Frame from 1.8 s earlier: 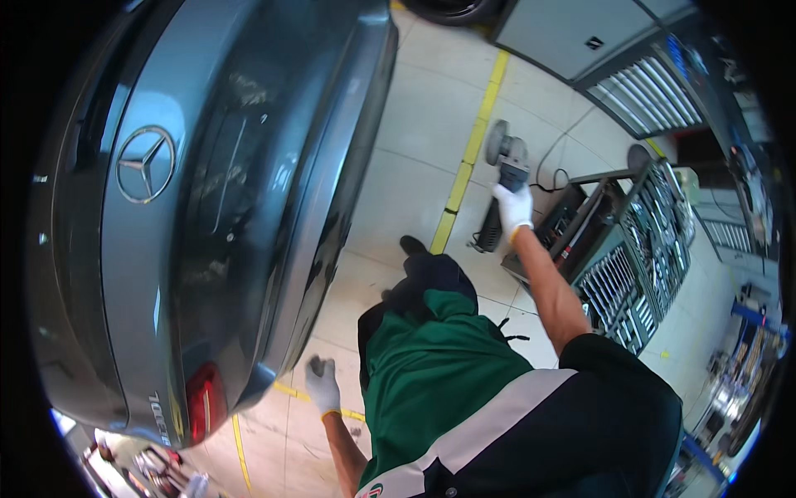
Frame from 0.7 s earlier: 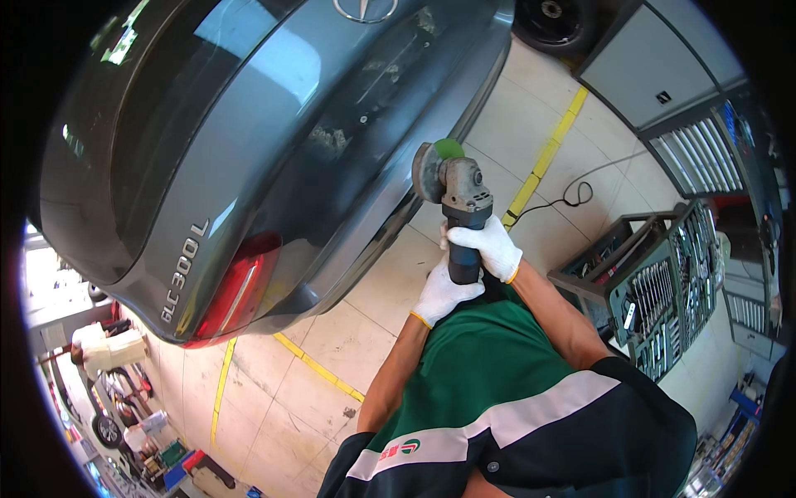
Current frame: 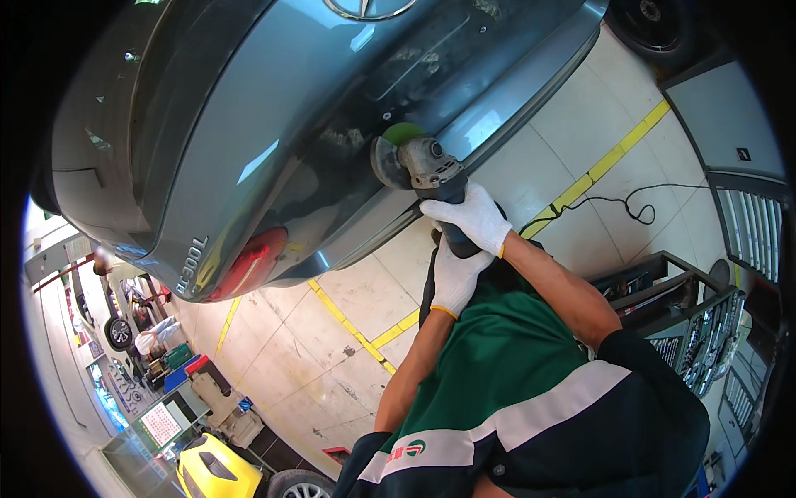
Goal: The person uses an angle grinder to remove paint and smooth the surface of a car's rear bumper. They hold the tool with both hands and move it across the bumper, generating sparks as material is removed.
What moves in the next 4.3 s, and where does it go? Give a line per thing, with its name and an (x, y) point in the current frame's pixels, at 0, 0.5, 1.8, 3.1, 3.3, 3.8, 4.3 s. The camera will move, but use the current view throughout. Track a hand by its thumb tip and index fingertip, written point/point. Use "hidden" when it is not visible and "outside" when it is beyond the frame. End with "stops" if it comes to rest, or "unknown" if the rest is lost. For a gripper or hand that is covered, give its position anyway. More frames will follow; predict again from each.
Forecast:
left hand: (493, 248)/(466, 222) (492, 238)/(462, 215) stops
right hand: (425, 208)/(430, 194) (417, 201)/(425, 193) (414, 198)/(425, 183) stops

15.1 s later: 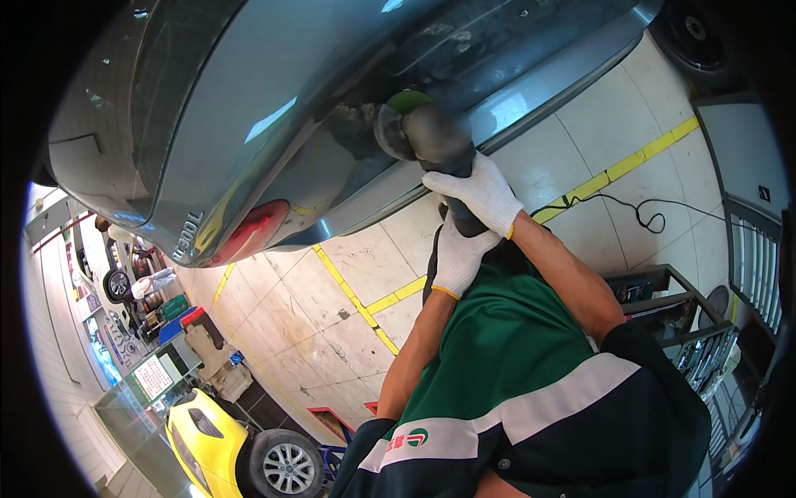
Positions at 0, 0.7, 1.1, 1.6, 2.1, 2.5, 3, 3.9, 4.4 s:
angle grinder with green disc: (442, 148) (442, 149) (441, 149) (440, 149) (441, 151) (442, 157) (437, 176) (492, 174) (488, 146)
left hand: (499, 229)/(476, 202) (499, 228)/(477, 200) (500, 229)/(478, 201) (500, 228)/(477, 201) (499, 229)/(476, 201) (493, 236)/(469, 206) (468, 260)/(448, 228) (541, 241)/(528, 204) (579, 176)/(538, 164)
right hand: (426, 181)/(436, 170) (428, 180)/(439, 167) (429, 180)/(439, 166) (425, 182)/(436, 167) (426, 182)/(437, 166) (427, 191)/(438, 169) (417, 210)/(424, 193) (477, 222)/(492, 169) (498, 190)/(496, 141)

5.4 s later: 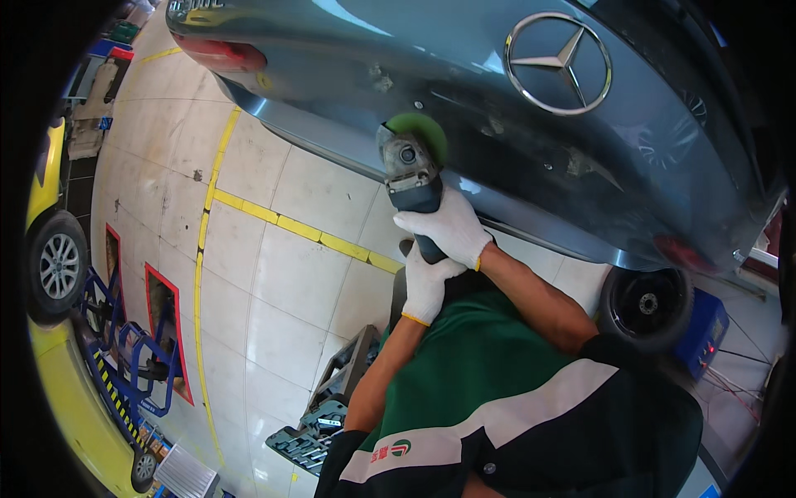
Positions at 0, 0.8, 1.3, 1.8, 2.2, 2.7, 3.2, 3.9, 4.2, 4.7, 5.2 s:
right hand: (399, 219)/(410, 201) (400, 209)/(413, 192) (400, 206)/(412, 192) (401, 207)/(413, 193) (401, 205)/(414, 190) stops

